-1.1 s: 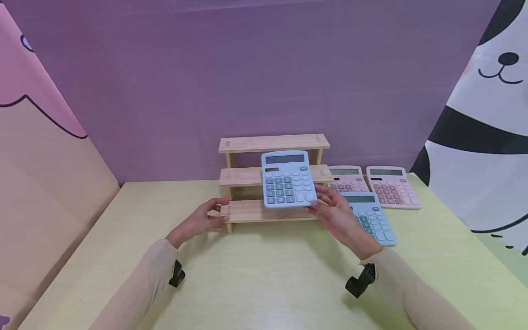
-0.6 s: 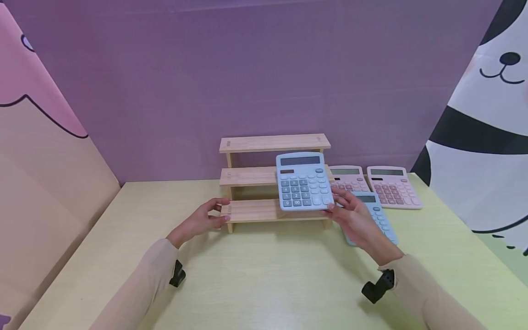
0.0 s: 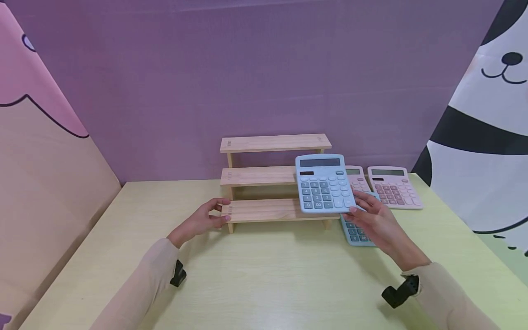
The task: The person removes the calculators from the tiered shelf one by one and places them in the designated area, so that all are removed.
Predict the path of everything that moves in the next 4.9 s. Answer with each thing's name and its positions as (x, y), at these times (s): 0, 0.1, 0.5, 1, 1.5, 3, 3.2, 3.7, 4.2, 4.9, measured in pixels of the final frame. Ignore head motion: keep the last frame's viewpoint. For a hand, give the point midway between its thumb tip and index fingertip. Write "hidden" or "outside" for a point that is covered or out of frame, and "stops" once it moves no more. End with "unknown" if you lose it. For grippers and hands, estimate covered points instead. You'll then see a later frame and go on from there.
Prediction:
light blue calculator: (325, 183) (328, 183) (344, 184) (365, 187) (387, 192) (418, 212) (419, 215) stops
right hand: (356, 197) (360, 198) (377, 199) (399, 203) (420, 208) (455, 225) (456, 227) (455, 230) (454, 230) (451, 233)

